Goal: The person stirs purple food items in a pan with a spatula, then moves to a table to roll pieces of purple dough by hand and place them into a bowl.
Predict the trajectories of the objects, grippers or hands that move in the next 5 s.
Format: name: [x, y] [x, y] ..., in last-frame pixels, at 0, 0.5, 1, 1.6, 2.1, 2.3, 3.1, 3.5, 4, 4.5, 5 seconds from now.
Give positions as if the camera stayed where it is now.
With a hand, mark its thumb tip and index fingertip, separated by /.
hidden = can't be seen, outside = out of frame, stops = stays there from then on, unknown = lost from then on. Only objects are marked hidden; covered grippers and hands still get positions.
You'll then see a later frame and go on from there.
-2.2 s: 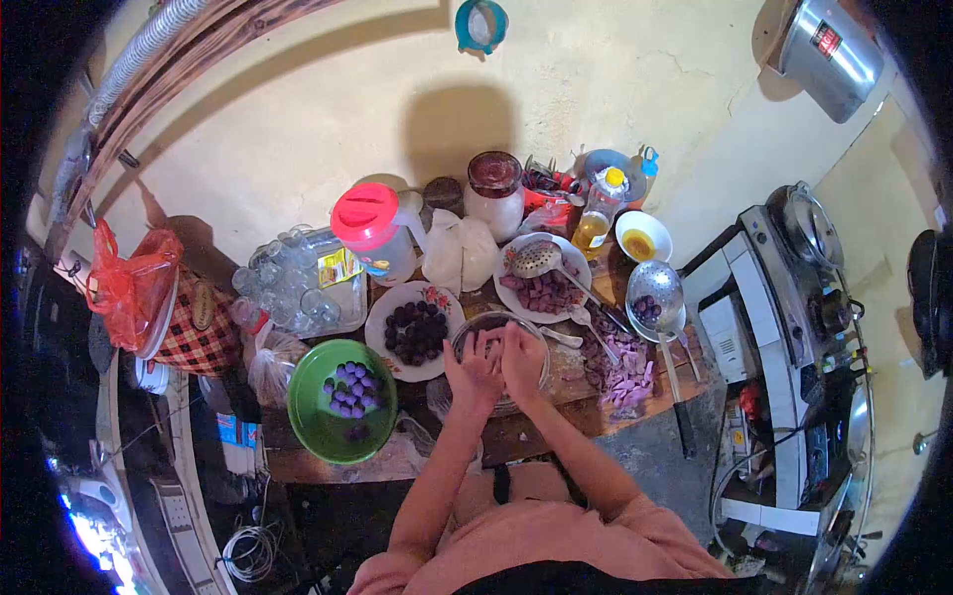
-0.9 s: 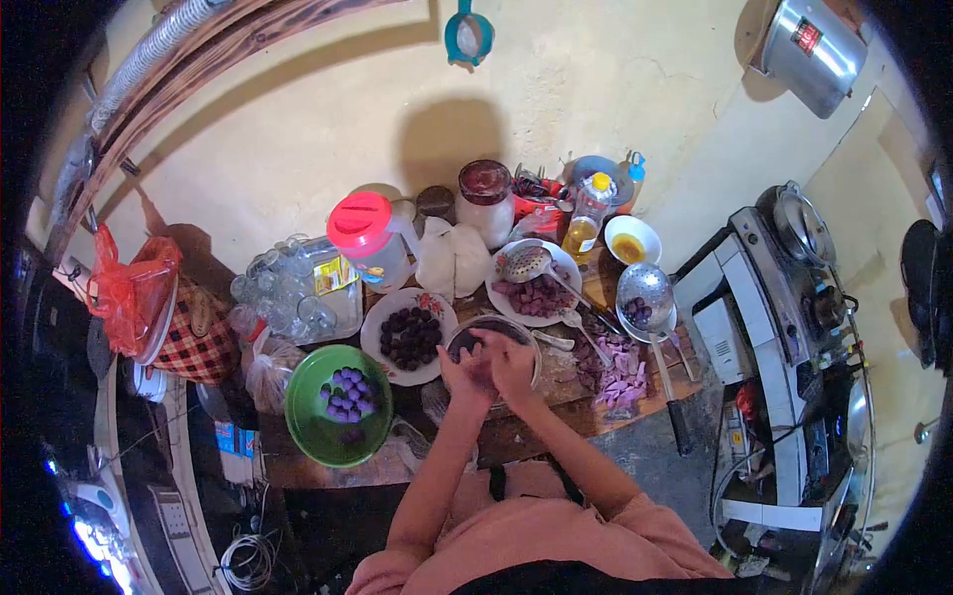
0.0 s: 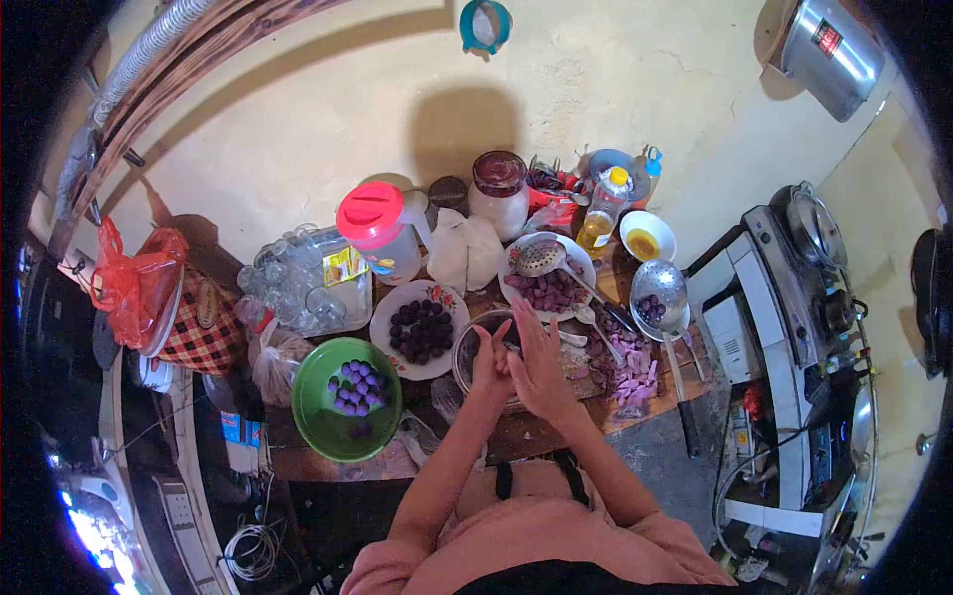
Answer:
left hand: [477, 328]/[509, 321] [471, 336]/[499, 300] [476, 332]/[514, 306] [480, 340]/[523, 317] [468, 323]/[498, 302] [471, 334]/[511, 309] [484, 333]/[527, 317] stops
right hand: [511, 353]/[520, 309] [485, 352]/[493, 304] [491, 344]/[496, 296] [486, 344]/[486, 303] [487, 360]/[477, 322] [478, 366]/[471, 325] [490, 356]/[481, 315] [476, 367]/[477, 321] [463, 381]/[453, 331] [481, 367]/[478, 326] [493, 343]/[493, 306]

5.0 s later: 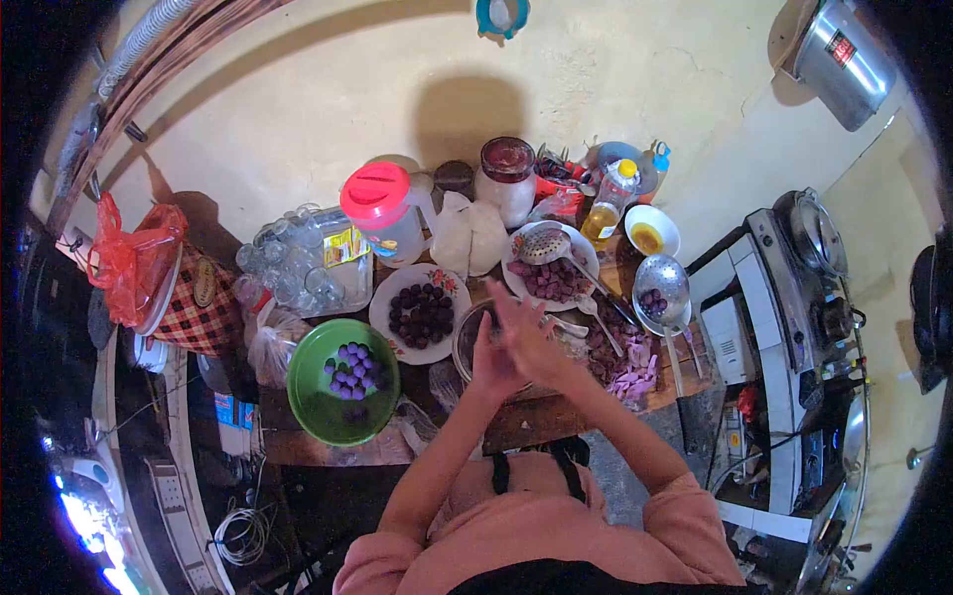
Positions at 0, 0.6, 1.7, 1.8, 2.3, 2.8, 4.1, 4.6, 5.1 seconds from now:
small purple dough ball: [499, 338] hidden [361, 393] hidden hidden hidden hidden hidden hidden
small purple dough ball: hidden hidden hidden hidden hidden hidden [491, 327] [501, 326] [511, 325]
left hand: [486, 313]/[528, 298] [505, 332]/[539, 318] [380, 386]/[369, 394] [376, 390]/[364, 394] [368, 374]/[360, 371] [441, 356]/[433, 340] [421, 346]/[418, 335] [416, 348]/[413, 338] [445, 338]/[445, 329]
right hand: [497, 327]/[498, 291] [473, 355]/[465, 302] [508, 349]/[503, 326] [496, 362]/[488, 337] [492, 349]/[480, 342] [493, 336]/[494, 323] [489, 315]/[481, 320] [477, 344]/[478, 336] [497, 321]/[499, 319]

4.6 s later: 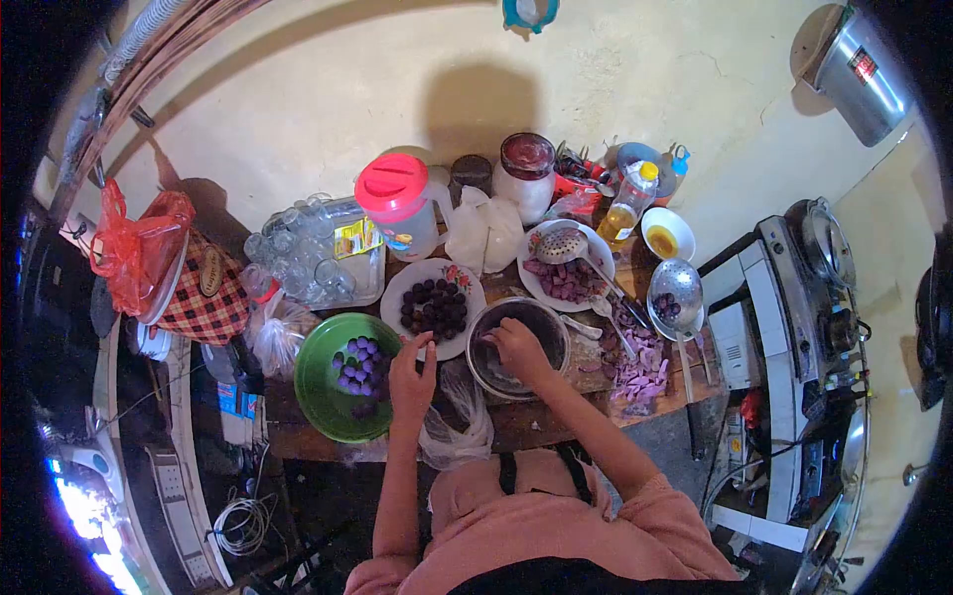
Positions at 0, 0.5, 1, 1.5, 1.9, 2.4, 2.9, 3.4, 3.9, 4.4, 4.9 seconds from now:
small purple dough ball: [517, 326] [528, 326] [541, 328] [511, 317] [512, 356] [435, 361] [432, 364] [468, 352] [492, 363] hidden hidden
left hand: [432, 347]/[428, 336] [462, 338]/[462, 329] [473, 329]/[476, 321] [507, 313]/[534, 307] [496, 317]/[526, 307] [408, 324]/[431, 337] [404, 336]/[422, 332] [458, 323]/[485, 312] [482, 323]/[487, 338] [497, 326]/[516, 295] [508, 338]/[535, 311]
right hand: [491, 343]/[493, 335] [515, 321]/[516, 320] [556, 303]/[536, 314] [513, 316]/[522, 284] [577, 328]/[584, 278] [499, 357]/[504, 332] [495, 342]/[493, 336] [479, 363]/[468, 334] [526, 341]/[560, 281] [510, 344]/[517, 301] [498, 345]/[500, 299]

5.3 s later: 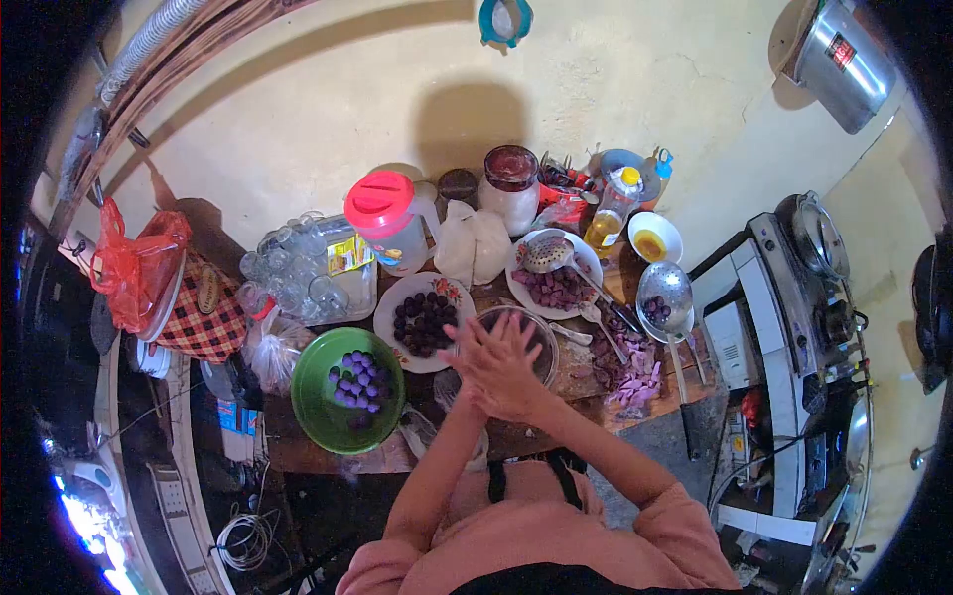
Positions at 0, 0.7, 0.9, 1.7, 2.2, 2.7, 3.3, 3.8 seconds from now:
left hand: [479, 342]/[515, 317] [465, 333]/[517, 304] [478, 332]/[529, 316] [467, 360]/[483, 320] [477, 348]/[502, 346] [362, 396]/[356, 398] [354, 408]/[338, 392] [451, 376]/[440, 364]
right hand: [472, 364]/[488, 328] [491, 355]/[488, 308] [489, 364]/[489, 325] [485, 377]/[470, 335] [450, 372]/[446, 323] [515, 356]/[516, 317] [651, 343]/[657, 332] [702, 375]/[708, 364]

